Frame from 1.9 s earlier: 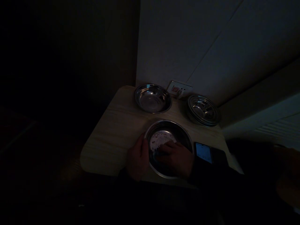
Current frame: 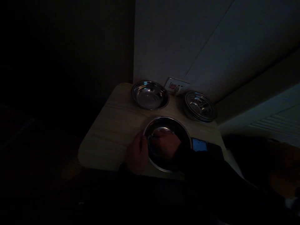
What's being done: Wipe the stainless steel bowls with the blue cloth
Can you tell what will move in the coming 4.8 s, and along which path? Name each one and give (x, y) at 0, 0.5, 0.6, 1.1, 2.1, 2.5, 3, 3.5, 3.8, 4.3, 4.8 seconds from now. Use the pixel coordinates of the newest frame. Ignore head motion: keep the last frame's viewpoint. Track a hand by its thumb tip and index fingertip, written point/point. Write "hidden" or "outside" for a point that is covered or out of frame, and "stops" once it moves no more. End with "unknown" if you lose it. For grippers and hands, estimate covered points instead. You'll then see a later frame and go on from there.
blue cloth: (157, 149) (155, 148) (159, 151) (169, 145) (166, 146) (166, 143) (166, 151) (164, 146) (164, 149) (167, 146) (166, 147)
left hand: (145, 137)/(147, 131) (145, 138)/(145, 135) (145, 140)/(144, 137) (146, 134)/(145, 125) (145, 138)/(145, 129) (146, 139)/(145, 130) (146, 140)/(146, 130) (146, 140)/(145, 131) (146, 141)/(146, 131) (147, 133)/(146, 125) (143, 135)/(144, 127)
right hand: (156, 148)/(153, 148) (155, 147)/(152, 147) (159, 152)/(155, 152) (167, 158)/(164, 158) (163, 152)/(161, 152) (163, 151)/(160, 150) (159, 155)/(157, 154) (156, 150)/(155, 149) (156, 150)/(154, 150) (158, 157)/(156, 157) (150, 148)/(150, 148)

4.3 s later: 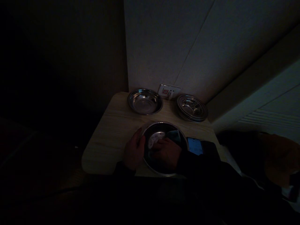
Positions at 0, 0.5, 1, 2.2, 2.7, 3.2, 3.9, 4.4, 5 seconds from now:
stainless steel bowl: (164, 148) (162, 146) (161, 145) (159, 141) (160, 145) (159, 144) (158, 150) (157, 147) (157, 150)
blue cloth: (164, 147) (163, 148) (162, 149) (158, 141) (159, 150) (158, 149) (157, 150) (155, 145) (153, 151)
left hand: (144, 136)/(143, 129) (141, 139)/(141, 131) (140, 139)/(140, 132) (140, 140)/(139, 132) (139, 141)/(139, 134) (138, 142)/(136, 135) (137, 142)/(139, 138) (136, 141)/(140, 139) (135, 142)/(139, 141)
right hand: (157, 158)/(154, 158) (148, 150)/(149, 150) (148, 151)/(148, 151) (147, 144)/(147, 143) (147, 149)/(145, 148) (149, 156)/(149, 156) (144, 148)/(144, 150) (144, 146)/(144, 146) (142, 145)/(142, 146)

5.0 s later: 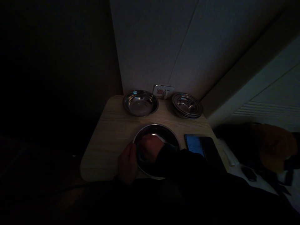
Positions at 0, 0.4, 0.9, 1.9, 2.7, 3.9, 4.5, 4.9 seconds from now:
stainless steel bowl: (157, 151) (155, 143) (157, 148) (155, 145) (154, 147) (154, 146) (155, 146) (159, 155)
blue cloth: (153, 152) (150, 142) (152, 153) (151, 141) (162, 145) (153, 148) (156, 146) (161, 151)
left hand: (134, 145)/(138, 143) (134, 145)/(136, 142) (134, 146)/(138, 144) (133, 147)/(135, 143) (132, 140)/(134, 134) (132, 142)/(136, 138) (132, 148)/(132, 145) (136, 145)/(135, 137)
right hand: (141, 147)/(141, 148) (142, 142)/(141, 142) (141, 144)/(141, 143) (141, 144)/(140, 144) (151, 158)/(152, 158) (142, 150)/(140, 147) (140, 150)/(141, 149) (148, 164)/(148, 163)

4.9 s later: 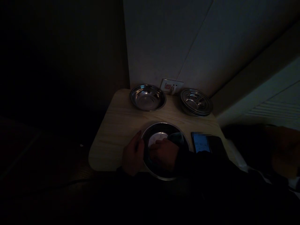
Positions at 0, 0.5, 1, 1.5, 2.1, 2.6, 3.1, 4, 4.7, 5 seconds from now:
stainless steel bowl: (165, 151) (164, 147) (164, 146) (163, 147) (163, 146) (161, 140) (160, 139) (158, 140) (157, 137) (159, 136)
blue cloth: (167, 148) (167, 148) (166, 147) (163, 143) (162, 149) (158, 138) (159, 138) (163, 137) (160, 140) (156, 134)
left hand: (142, 139)/(141, 132) (140, 140)/(141, 133) (140, 140)/(142, 133) (141, 140)/(143, 133) (140, 141)/(141, 134) (139, 141)/(141, 133) (138, 140)/(138, 133) (136, 136)/(133, 126) (135, 135)/(135, 129) (138, 137)/(138, 130)
right hand: (153, 158)/(153, 158) (152, 155)/(149, 152) (151, 153)/(148, 151) (150, 148)/(148, 144) (147, 145)/(146, 143) (148, 140)/(146, 137) (147, 141)/(145, 138) (153, 155)/(151, 154) (146, 146)/(144, 144) (145, 135)/(144, 132)

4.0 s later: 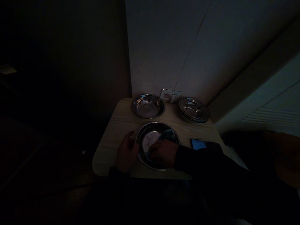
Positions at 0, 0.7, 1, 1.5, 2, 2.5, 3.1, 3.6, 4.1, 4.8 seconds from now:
blue cloth: (162, 143) (160, 146) (156, 140) (157, 141) (157, 147) (157, 140) (160, 146) (162, 149) (162, 149) (159, 143)
left hand: (137, 142)/(134, 132) (136, 141)/(136, 135) (138, 142)/(139, 136) (140, 143)/(141, 136) (139, 145)/(139, 138) (139, 144)/(136, 141) (140, 139)/(140, 133) stops
right hand: (153, 160)/(151, 159) (146, 151)/(145, 149) (145, 141)/(144, 138) (147, 143)/(146, 139) (147, 149)/(148, 146) (144, 142)/(143, 140) (148, 150)/(146, 148) (152, 155)/(150, 153) (151, 153)/(149, 150) (148, 144)/(146, 141)

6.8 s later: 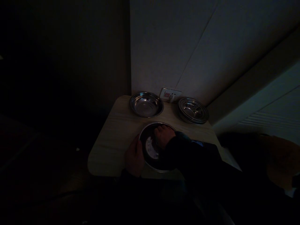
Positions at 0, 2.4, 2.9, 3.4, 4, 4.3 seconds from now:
stainless steel bowl: (160, 147) (181, 152) (161, 146) (161, 152) stops
blue cloth: (164, 139) (176, 150) (195, 136) (185, 145) (169, 147) (162, 153)
right hand: (155, 136)/(155, 134) (178, 154)/(175, 139) (196, 142)/(197, 130) (188, 153)/(190, 134) (178, 151)/(170, 137) (163, 155)/(160, 151)

